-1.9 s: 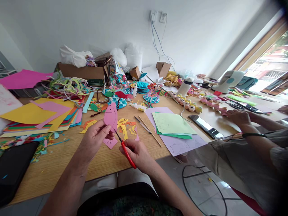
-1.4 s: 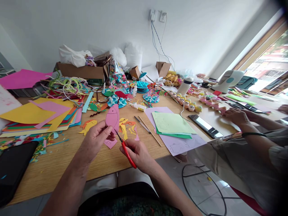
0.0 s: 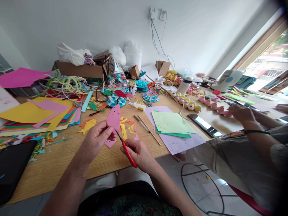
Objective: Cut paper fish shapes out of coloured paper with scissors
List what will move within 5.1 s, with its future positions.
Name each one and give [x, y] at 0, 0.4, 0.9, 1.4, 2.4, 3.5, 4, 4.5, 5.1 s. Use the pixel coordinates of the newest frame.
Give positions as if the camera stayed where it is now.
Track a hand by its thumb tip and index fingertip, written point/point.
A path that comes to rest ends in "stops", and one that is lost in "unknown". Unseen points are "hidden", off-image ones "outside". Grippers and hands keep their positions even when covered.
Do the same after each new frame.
left hand: [115, 128]/[115, 133] [115, 128]/[115, 133] [116, 129]/[116, 134] [115, 126]/[113, 130] [119, 128]/[115, 130] [122, 130]/[119, 134] [122, 131]/[120, 135] stops
right hand: [117, 146]/[128, 154] [118, 147]/[128, 154] [118, 146]/[128, 154] [118, 147]/[126, 155] [121, 145]/[120, 155] [121, 144]/[121, 153] [120, 145]/[123, 153] [121, 145]/[126, 154] [120, 147]/[127, 156]

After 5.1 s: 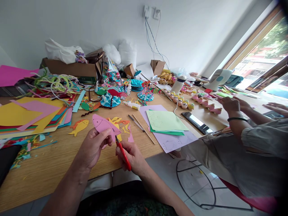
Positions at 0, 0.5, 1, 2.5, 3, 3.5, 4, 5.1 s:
pink paper fish: [105, 126] [105, 126] [105, 127] [107, 128] [108, 129] [108, 129] stops

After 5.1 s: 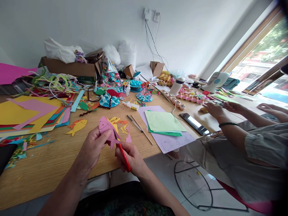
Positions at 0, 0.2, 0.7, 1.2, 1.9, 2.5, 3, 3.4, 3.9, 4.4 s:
pink paper fish: [108, 130] [109, 130] [109, 131] [110, 132] [109, 132] [108, 132] [109, 133] [109, 135] [109, 137] [109, 138]

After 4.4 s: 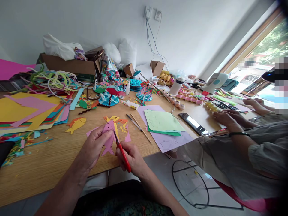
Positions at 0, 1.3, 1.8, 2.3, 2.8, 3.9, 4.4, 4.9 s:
pink paper fish: [109, 136] [110, 138] [110, 138] [110, 139] [110, 140] [110, 142] stops

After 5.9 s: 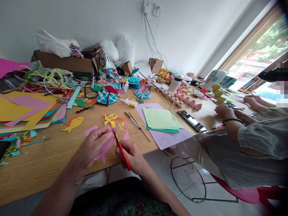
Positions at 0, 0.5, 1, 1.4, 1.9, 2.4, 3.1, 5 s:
red-handled scissors: [121, 149] [122, 150] [123, 151] [125, 152] [126, 151] [127, 150] [128, 151] [125, 126]
pink paper fish: [106, 145] [106, 145] [105, 146] [105, 147] [106, 145] [107, 145] [104, 145] [69, 116]
left hand: [116, 132]/[113, 138] [116, 134]/[112, 141] [116, 136]/[114, 142] [116, 137]/[114, 141] [119, 135]/[115, 139] [119, 136]/[117, 139] [119, 137]/[114, 141] [75, 116]/[78, 111]
right hand: [113, 147]/[121, 156] [114, 148]/[121, 156] [114, 150]/[122, 157] [115, 150]/[125, 158] [117, 149]/[125, 156] [118, 149]/[127, 156] [118, 149]/[128, 157] [118, 131]/[122, 128]

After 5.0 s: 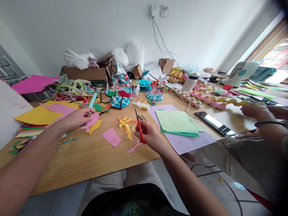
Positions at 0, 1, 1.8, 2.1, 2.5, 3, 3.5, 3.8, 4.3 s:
red-handled scissors: [140, 129] [137, 133] [142, 122] [140, 118] [132, 113] [128, 121] [125, 144] stops
pink paper fish: [91, 120] hidden [93, 126] stops
pink paper rectangle with fish drawing: [112, 137] [114, 133] [130, 119] [132, 119] [124, 116] [117, 111] hidden hidden hidden
left hand: [95, 120]/[97, 116] [109, 133]/[110, 132] [123, 126]/[120, 129] [124, 131]/[121, 136] [122, 131]/[121, 134] [120, 129]/[118, 133] [113, 122]/[112, 126] [115, 121]/[114, 124] [118, 122]/[117, 125]
right hand: [133, 134]/[137, 131] [133, 138]/[137, 137] [130, 123]/[138, 122] [129, 120]/[136, 119] [120, 118]/[130, 116] [116, 125]/[125, 123] [116, 141]/[125, 149] [116, 140]/[123, 150] [116, 139]/[123, 148]

